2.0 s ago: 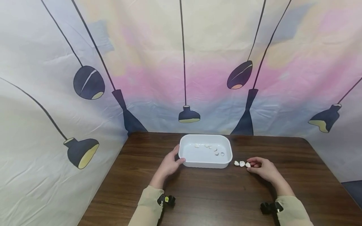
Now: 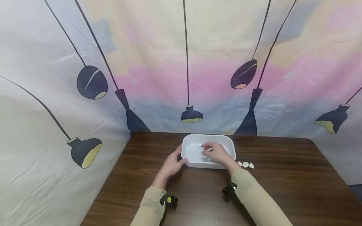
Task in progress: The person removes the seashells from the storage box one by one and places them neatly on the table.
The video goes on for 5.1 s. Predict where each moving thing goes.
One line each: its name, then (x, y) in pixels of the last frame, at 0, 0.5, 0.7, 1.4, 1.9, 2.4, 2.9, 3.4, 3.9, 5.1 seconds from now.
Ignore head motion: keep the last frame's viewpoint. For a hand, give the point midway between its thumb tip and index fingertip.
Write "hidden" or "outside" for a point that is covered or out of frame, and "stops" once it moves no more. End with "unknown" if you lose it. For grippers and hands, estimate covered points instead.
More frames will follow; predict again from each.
white seashell: (200, 146) (200, 146) (200, 145) (199, 146) (199, 147) (203, 145) (215, 141) (231, 144) (239, 147) (257, 161)
right hand: (198, 150) (195, 146) (195, 146) (194, 147) (194, 148) (198, 146) (211, 141) (226, 145) (234, 148) (252, 162)

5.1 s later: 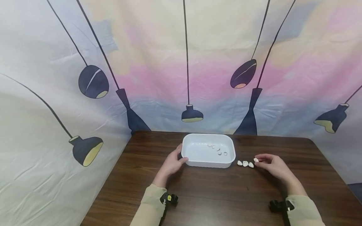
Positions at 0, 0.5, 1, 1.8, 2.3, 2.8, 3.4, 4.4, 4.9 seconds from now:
right hand: (251, 161) (252, 167) (252, 167) (252, 168) (253, 166) (235, 152) (212, 148) (206, 145) (207, 146)

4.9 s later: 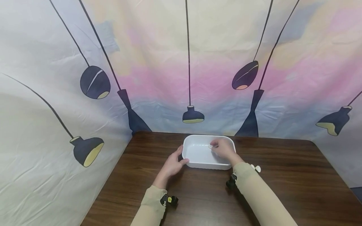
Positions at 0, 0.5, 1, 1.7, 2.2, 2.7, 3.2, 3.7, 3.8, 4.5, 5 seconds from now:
small white seashell: (210, 146) (210, 147) (208, 147) (206, 148) (206, 149) (207, 145) (231, 144) (253, 151) (257, 154) (264, 168) (264, 169)
right hand: (208, 148) (207, 148) (205, 148) (202, 149) (201, 150) (203, 147) (227, 144) (248, 152) (251, 155) (260, 169) (260, 170)

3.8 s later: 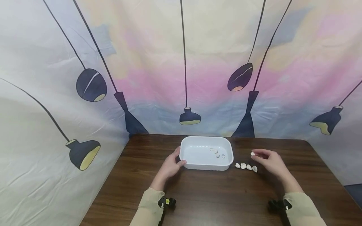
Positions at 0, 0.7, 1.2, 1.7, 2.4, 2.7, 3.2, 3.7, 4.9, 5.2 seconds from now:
small white seashell: (253, 154) (260, 168) stops
right hand: (248, 155) (256, 169) (256, 170) (256, 170) (257, 170) (257, 170) (257, 165) (236, 153) (209, 148) (209, 150)

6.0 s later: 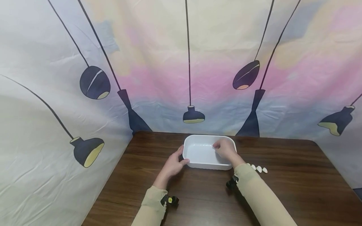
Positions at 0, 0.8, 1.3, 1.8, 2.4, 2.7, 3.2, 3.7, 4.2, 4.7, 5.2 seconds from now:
tiny white seashell: (214, 148) (214, 148) (211, 149) (209, 149) (209, 150) (209, 150) (210, 147) (229, 146) (258, 157) (269, 166) (270, 170)
right hand: (212, 149) (212, 149) (209, 150) (205, 151) (205, 151) (205, 151) (207, 148) (224, 147) (253, 158) (265, 167) (267, 171)

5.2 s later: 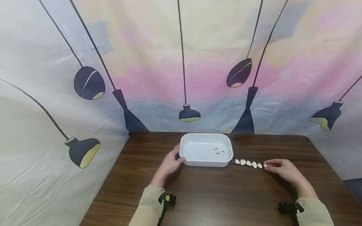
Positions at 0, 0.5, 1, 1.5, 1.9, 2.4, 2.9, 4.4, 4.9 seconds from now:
right hand: (261, 166) (262, 167) (261, 167) (261, 167) (262, 167) (252, 159) (223, 147) (207, 146) (207, 150)

